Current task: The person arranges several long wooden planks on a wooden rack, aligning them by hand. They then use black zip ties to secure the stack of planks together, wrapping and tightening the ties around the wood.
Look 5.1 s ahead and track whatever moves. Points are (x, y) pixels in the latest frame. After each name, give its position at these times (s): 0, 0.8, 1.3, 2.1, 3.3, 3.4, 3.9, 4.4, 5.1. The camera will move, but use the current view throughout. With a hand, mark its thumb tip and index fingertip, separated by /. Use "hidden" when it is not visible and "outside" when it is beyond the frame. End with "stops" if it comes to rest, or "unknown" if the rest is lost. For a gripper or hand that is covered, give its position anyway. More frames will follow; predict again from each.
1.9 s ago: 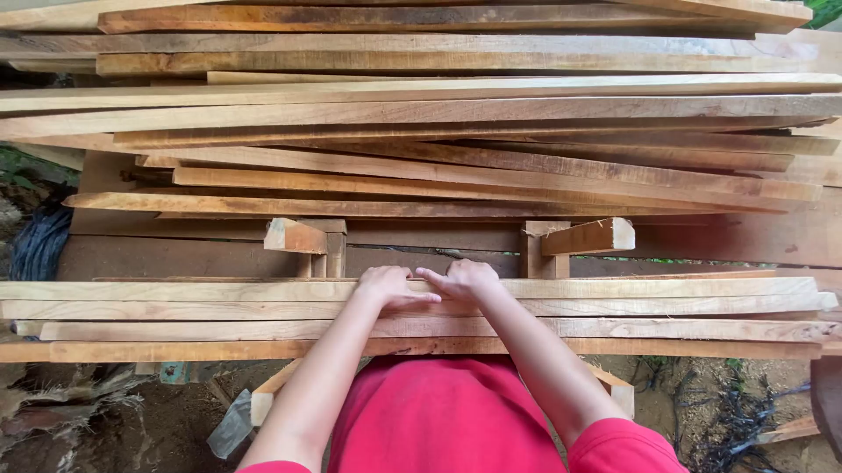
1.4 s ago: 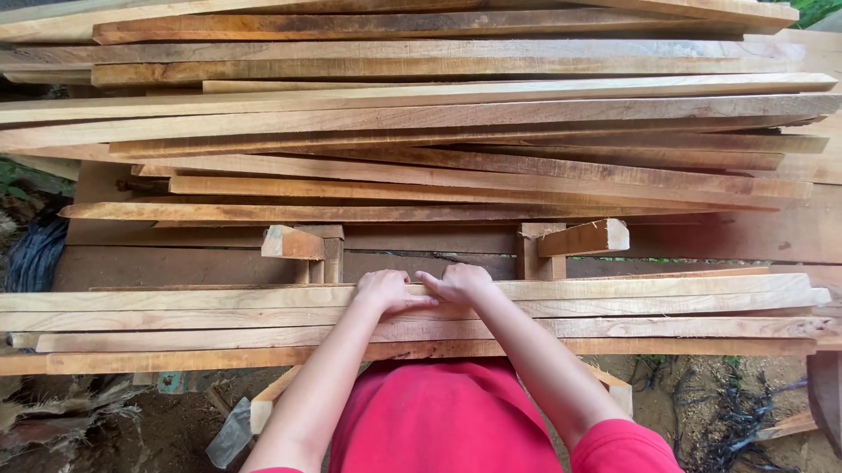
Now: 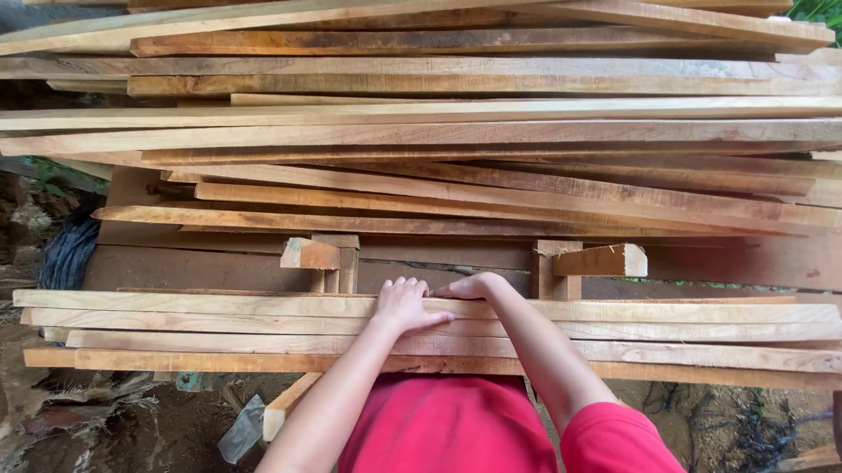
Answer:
pale yellow wooden plank: (424, 309) (424, 304) (420, 309) (425, 305) (426, 305) (428, 306) (428, 308) (428, 307) (425, 284)
left hand: (449, 317)/(423, 300) (448, 326)/(430, 288) (449, 361)/(432, 305) (450, 344)/(432, 296) (433, 314)/(403, 307) (433, 314)/(404, 307) (431, 316)/(406, 304) (430, 317)/(402, 308) (431, 291)/(403, 285)
right hand: (435, 290)/(444, 299) (434, 281)/(462, 300) (439, 288)/(453, 295) (462, 304)/(481, 308) (449, 317)/(478, 307) (452, 317)/(477, 306) (451, 316)/(476, 309) (450, 315)/(479, 309) (447, 295)/(476, 285)

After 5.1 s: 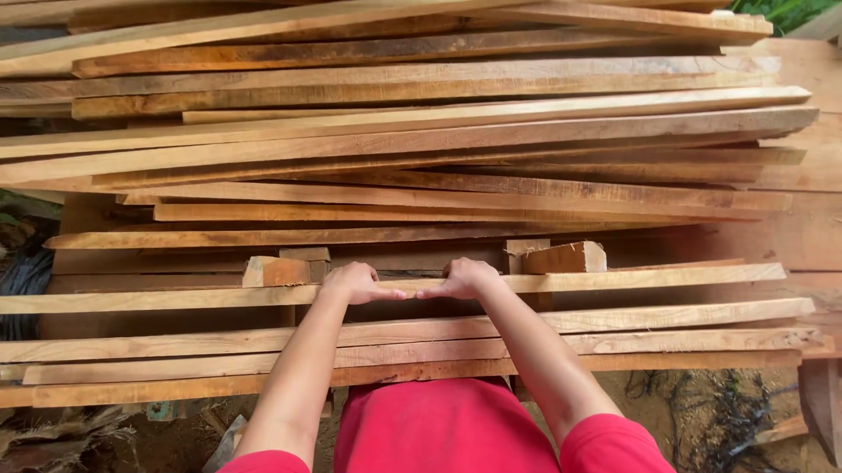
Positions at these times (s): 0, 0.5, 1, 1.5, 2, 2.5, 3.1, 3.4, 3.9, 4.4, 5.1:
pale grained wooden plank: (408, 331) (408, 331) (408, 333) (407, 329) (404, 320) (407, 310) stops
left hand: (402, 297)/(375, 292) (403, 298)/(385, 288) (404, 341)/(395, 320) (405, 346)/(397, 327) (373, 337)/(373, 309) (341, 326)/(344, 304) (336, 323)/(338, 308) (356, 331)/(352, 288) (330, 307)/(337, 273) (365, 316)/(343, 265) (394, 355)/(367, 355)
right hand: (417, 299)/(448, 287) (423, 300)/(436, 301) (422, 331)/(445, 328) (428, 322)/(443, 315) (441, 333)/(446, 306) (474, 322)/(458, 272) (483, 315)/(466, 266) (481, 315)/(468, 265) (477, 306)/(469, 269) (461, 319)/(467, 261) (438, 348)/(464, 333)

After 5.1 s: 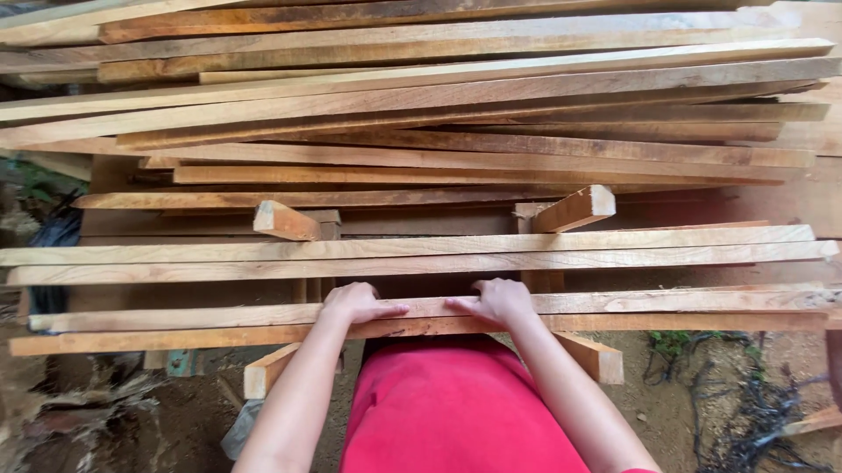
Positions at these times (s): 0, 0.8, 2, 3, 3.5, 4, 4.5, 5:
pinkish plank with a knotted end: (434, 307) (433, 300) (432, 289) (439, 285) stops
orange-brown wooden plank: (418, 326) (418, 326) (418, 326) (418, 326) (423, 327) (420, 327) (419, 317) (417, 303)
left hand: (405, 308)/(379, 313) (390, 315)/(375, 271) (356, 305)/(368, 251) (403, 312)/(396, 287) (361, 341)/(370, 319) (355, 343)/(358, 350) (307, 286)/(330, 319) (358, 286)/(352, 310)
right hand: (449, 303)/(475, 294) (454, 309)/(460, 281) (475, 297)/(465, 244) (460, 302)/(466, 278) (494, 338)/(490, 320) (499, 336)/(493, 339) (533, 287)/(508, 308) (508, 283)/(492, 312)

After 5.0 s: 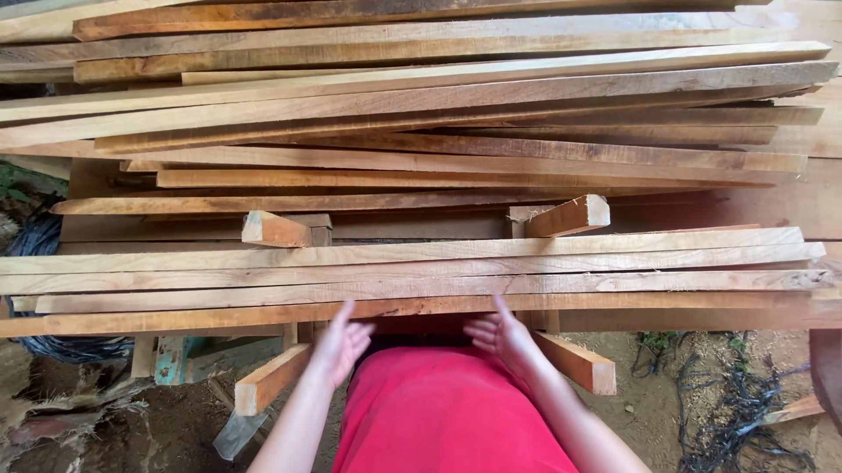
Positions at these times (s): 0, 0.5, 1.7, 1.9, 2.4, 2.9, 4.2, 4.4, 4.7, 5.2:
pale yellow wooden plank: (403, 252) (403, 252) (403, 252) (403, 252) (403, 252) (403, 252) (433, 268) (430, 269) (433, 279) (430, 285)
orange-brown wooden plank: (413, 306) (413, 304) (452, 318) stops
left hand: (354, 291)/(348, 313) (406, 320)/(411, 247) (534, 298)/(531, 259) (545, 304)/(537, 251) (547, 304)/(537, 251) (546, 307)/(536, 252) (723, 276)/(699, 245) (722, 273)/(697, 242) (723, 273)/(709, 236) (721, 272)/(706, 236)
right hand: (504, 287)/(488, 315) (444, 321)/(432, 246) (627, 294)/(640, 252) (636, 300)/(650, 247) (642, 297)/(660, 245) (642, 298)/(660, 246) (737, 230)/(719, 231) (721, 230)/(711, 239) (715, 223)/(702, 236) (679, 233)/(670, 246)

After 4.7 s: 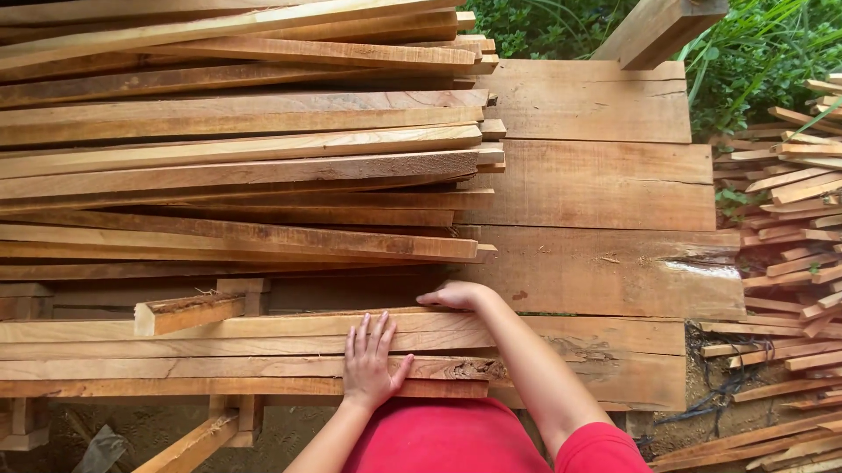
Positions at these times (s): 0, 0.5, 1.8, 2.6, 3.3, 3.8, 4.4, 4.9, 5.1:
left hand: (412, 356)/(391, 319) (413, 354)/(391, 318) (408, 357)/(393, 322) (413, 341)/(395, 311) stops
right hand: (420, 300)/(434, 308) (387, 309)/(407, 316) (422, 302)/(437, 307) (456, 315)/(462, 317) (473, 310)/(472, 313) (478, 296)/(477, 297) (457, 301)/(463, 312) (503, 315)/(494, 319) (490, 316)/(492, 323)

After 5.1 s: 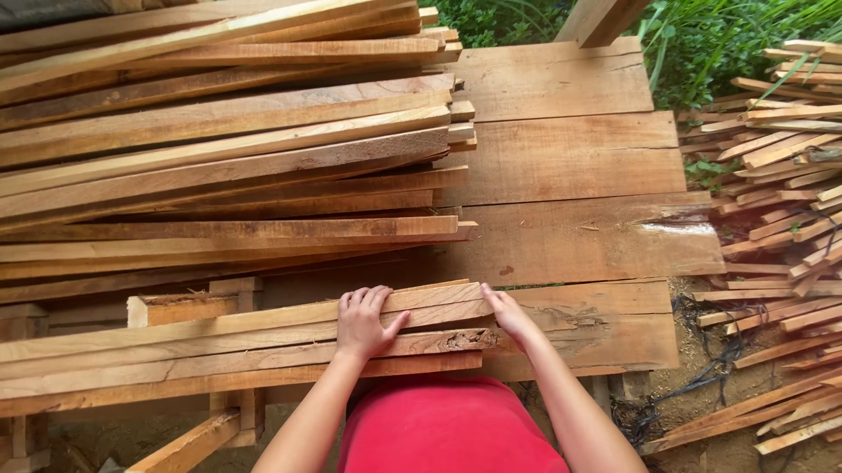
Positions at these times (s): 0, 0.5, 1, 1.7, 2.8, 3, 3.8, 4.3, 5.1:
right hand: (481, 287)/(485, 297) (469, 309)/(493, 289) (496, 271)/(477, 290) (476, 271)/(472, 287) (477, 319)/(473, 303) (481, 321)/(477, 303) (453, 279)/(453, 283) (465, 275)/(458, 279) (468, 267)/(456, 270)

